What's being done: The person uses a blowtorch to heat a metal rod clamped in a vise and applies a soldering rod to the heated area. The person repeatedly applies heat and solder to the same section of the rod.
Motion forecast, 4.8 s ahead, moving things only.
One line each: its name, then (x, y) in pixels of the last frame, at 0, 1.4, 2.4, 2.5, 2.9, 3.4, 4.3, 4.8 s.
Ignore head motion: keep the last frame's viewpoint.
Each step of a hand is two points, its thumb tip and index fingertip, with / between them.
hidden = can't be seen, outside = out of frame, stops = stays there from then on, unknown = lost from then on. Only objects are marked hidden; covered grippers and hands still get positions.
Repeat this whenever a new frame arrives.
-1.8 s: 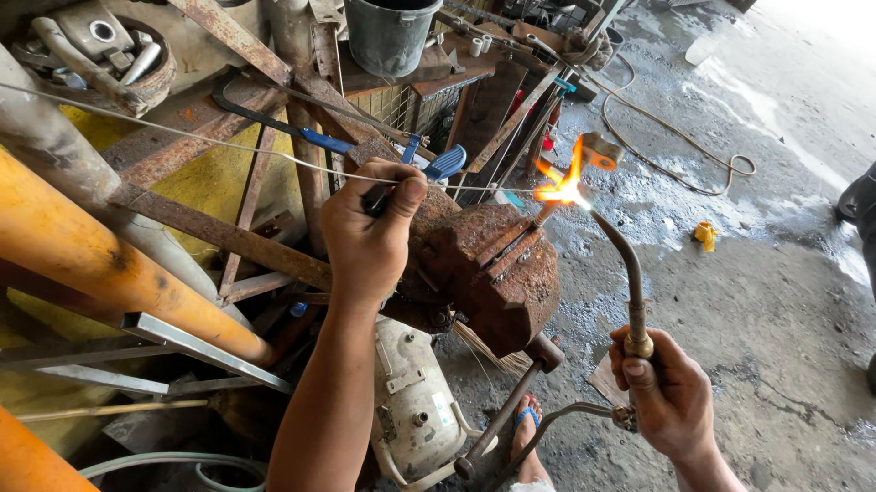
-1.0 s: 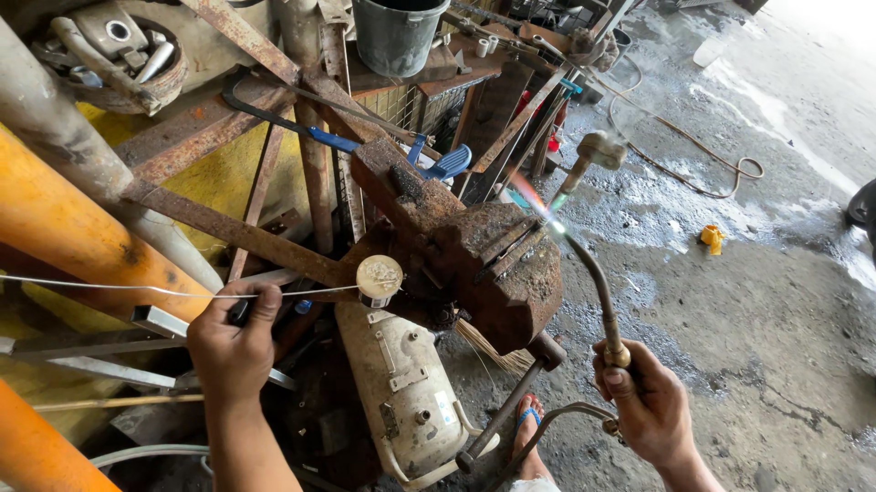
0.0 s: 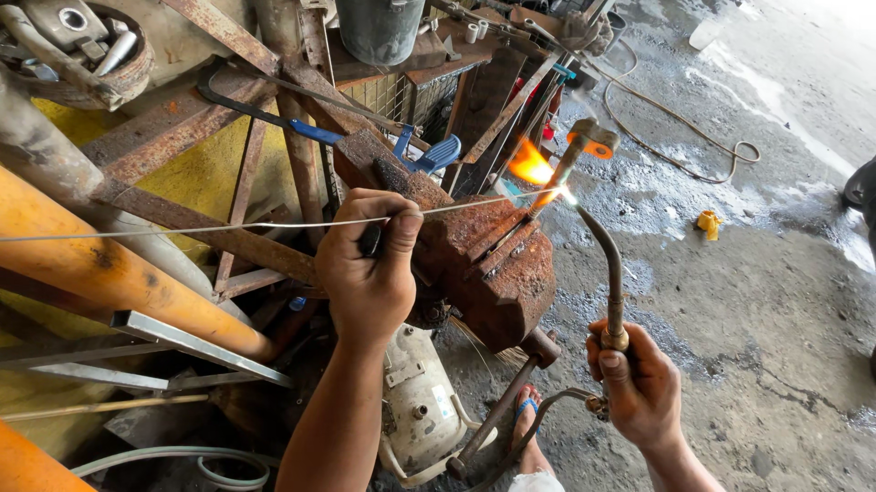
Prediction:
left hand: (417, 211)/(409, 213) (407, 210)/(401, 210) (397, 220)/(390, 219) (402, 218)/(395, 217) (412, 213)/(402, 214) (417, 211)/(406, 209) (418, 213)/(408, 211) (402, 204)/(400, 207)
right hand: (603, 351)/(595, 329) (604, 360)/(593, 336) (600, 357)/(589, 337) (601, 358)/(591, 336) (600, 356)/(589, 335) (601, 354)/(590, 333) (600, 360)/(590, 336) (597, 370)/(588, 347)

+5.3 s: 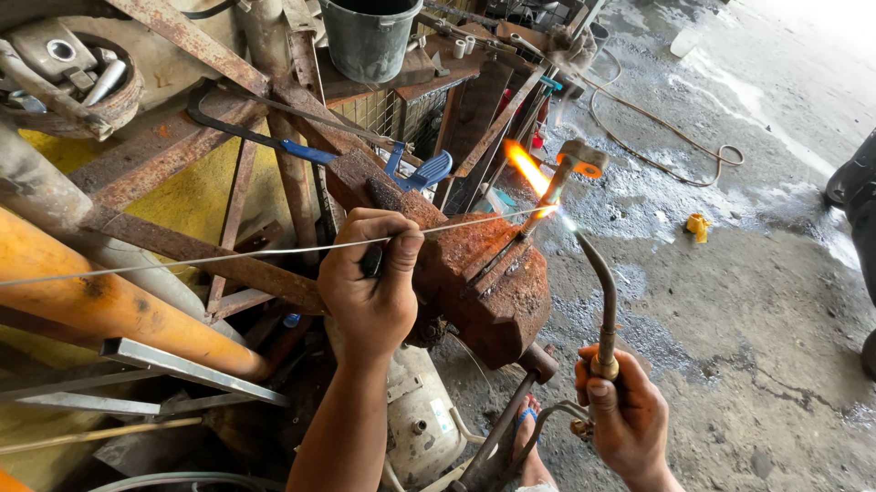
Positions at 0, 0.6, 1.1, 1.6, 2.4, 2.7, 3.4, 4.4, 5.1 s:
brass gas blowtorch with curved nozzle: (605, 355) (604, 353) (603, 353) (597, 354) (605, 378) (611, 383) (639, 359) (632, 355) (602, 364)
long thin silver soldering rod: (281, 251) (298, 257) (291, 265) (262, 289) (160, 367) (188, 328) (366, 113) (375, 107) (391, 105)
left hand: (419, 230)/(411, 227) (423, 231)/(412, 230) (405, 239)/(396, 233) (337, 263)/(338, 263) (249, 331)/(248, 336) (245, 300)/(250, 306) (404, 123)/(417, 147) (411, 115)/(422, 130) (425, 117)/(436, 135)
right hand: (593, 380)/(585, 354) (592, 375)/(583, 349) (591, 375)/(582, 351) (587, 380)/(576, 355) (608, 409)/(592, 378) (606, 416)/(596, 376) (620, 380)/(629, 351) (614, 375)/(626, 348) (586, 384)/(598, 356)

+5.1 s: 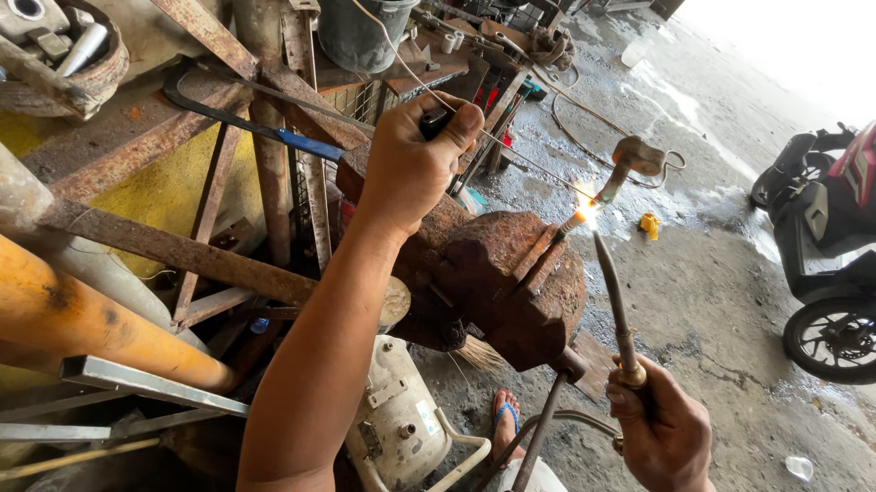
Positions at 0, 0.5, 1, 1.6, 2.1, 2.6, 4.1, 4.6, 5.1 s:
brass gas blowtorch with curved nozzle: (630, 364) (635, 358) (637, 360) (637, 366) (714, 360) (668, 335) (639, 318) (631, 331) (595, 307)
long thin silver soldering rod: (435, 96) (444, 97) (444, 94) (414, 97) (207, 330) (79, 402) (647, 77) (675, 170) (456, 341)
left hand: (476, 110)/(479, 130) (491, 115)/(491, 133) (490, 113)/(490, 132) (453, 110)/(455, 135) (291, 303)/(284, 311) (237, 346)/(234, 349) (640, 108)/(621, 102) (698, 136)/(666, 144) (530, 271)/(513, 280)
right hand: (616, 384)/(624, 356) (617, 382)/(629, 352) (618, 380)/(630, 353) (622, 381)/(623, 361) (701, 373)/(680, 357) (656, 347)/(645, 342) (636, 337)/(622, 316) (630, 350)/(615, 328) (606, 325)/(573, 312)

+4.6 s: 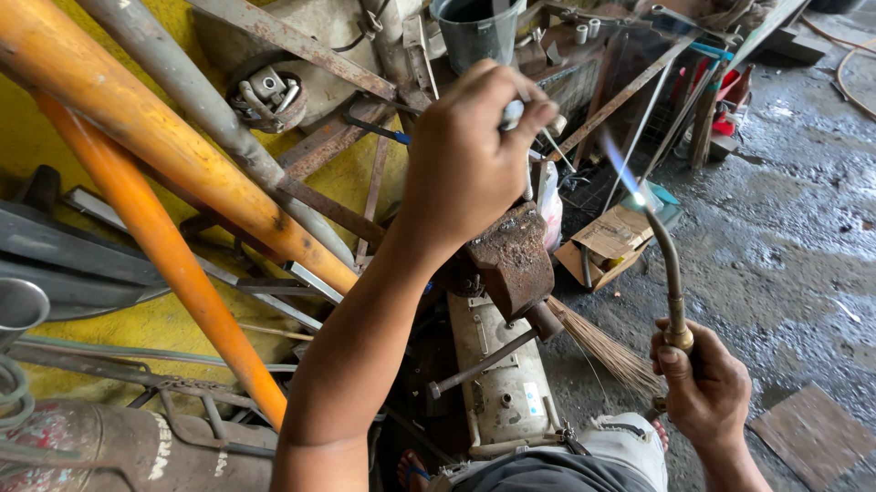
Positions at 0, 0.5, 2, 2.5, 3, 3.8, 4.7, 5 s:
brass gas blowtorch with curved nozzle: (677, 327) (619, 289) (605, 264) (599, 261) (601, 265) (595, 266) (585, 327) (589, 320)
long thin silver soldering rod: (545, 134) (306, 229) (280, 260) (301, 247) (309, 265) (319, 270) (288, 297) (291, 280)
left hand: (553, 102)/(534, 113) (383, 206)/(384, 214) (391, 226)/(384, 222) (424, 219)/(416, 212) (403, 232)/(396, 226) (394, 240)/(386, 233) (336, 280)/(336, 282) (326, 263)/(330, 266)
right hand: (662, 344)/(663, 322) (619, 306)/(602, 293) (609, 279)/(588, 271) (602, 276)/(583, 268) (604, 280)/(587, 273) (599, 282)/(581, 275) (595, 349)/(585, 327) (597, 341)/(584, 319)

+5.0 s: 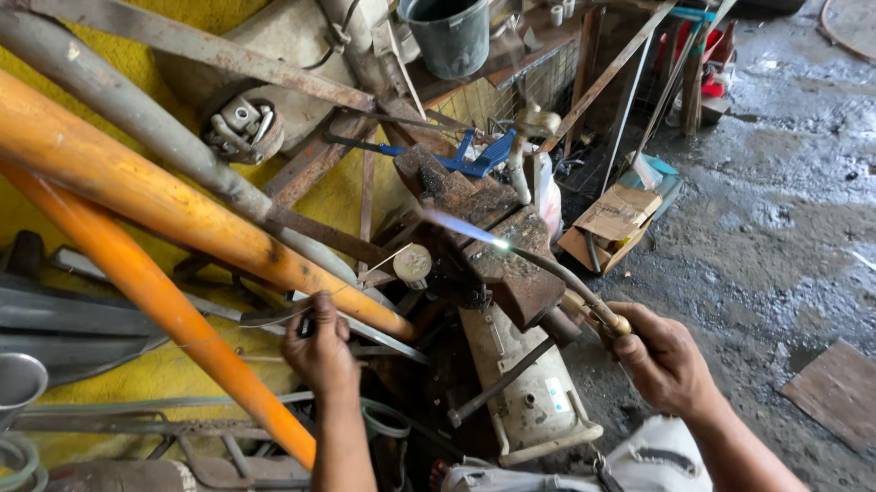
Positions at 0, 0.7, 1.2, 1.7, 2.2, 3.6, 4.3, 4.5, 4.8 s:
brass gas blowtorch with curved nozzle: (609, 317) (620, 219) (590, 228) (577, 231) (582, 233) (589, 282) (630, 299) (669, 293) (641, 311)
long thin silver soldering rod: (290, 316) (412, 363) (437, 378) (471, 366) (480, 358) (276, 377) (313, 328) (325, 321) (323, 284)
left hand: (324, 293)/(329, 295) (450, 313)/(416, 309) (483, 288)/(462, 278) (491, 312)/(472, 301) (499, 294)/(483, 280) (322, 328)/(315, 328) (367, 297)/(367, 298) (366, 296)/(366, 298) (339, 275)/(348, 273)
right hand: (621, 340)/(603, 316) (636, 232)/(600, 224) (604, 239)/(578, 232) (592, 242)/(565, 236) (597, 245)/(568, 237) (613, 290)/(580, 273) (643, 322)/(621, 297) (671, 322)/(659, 288) (643, 339)/(648, 297)

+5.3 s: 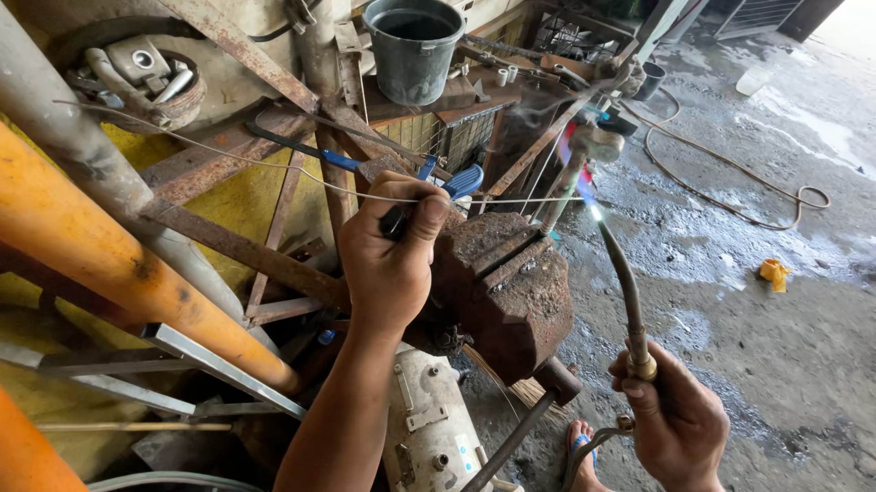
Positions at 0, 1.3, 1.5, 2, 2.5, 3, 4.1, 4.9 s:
brass gas blowtorch with curved nozzle: (639, 357) (626, 347) (625, 347) (613, 355) (642, 357) (619, 353) (614, 362) (771, 343)
long thin silver soldering rod: (322, 182) (323, 179) (324, 179) (315, 185) (328, 175) (323, 175) (294, 254) (160, 332)
left hand: (443, 203)/(444, 204) (440, 200)/(441, 201) (441, 199)/(442, 201) (422, 198)/(424, 201) (439, 198)/(441, 201) (451, 199)/(450, 200) (316, 249)/(319, 245) (223, 304)/(227, 307)
right hand: (632, 378)/(640, 341) (619, 371)/(626, 332) (618, 373)/(624, 334) (609, 379)/(619, 337) (632, 376)/(643, 343) (609, 376)/(623, 339) (614, 386)/(622, 347) (768, 368)/(749, 354)

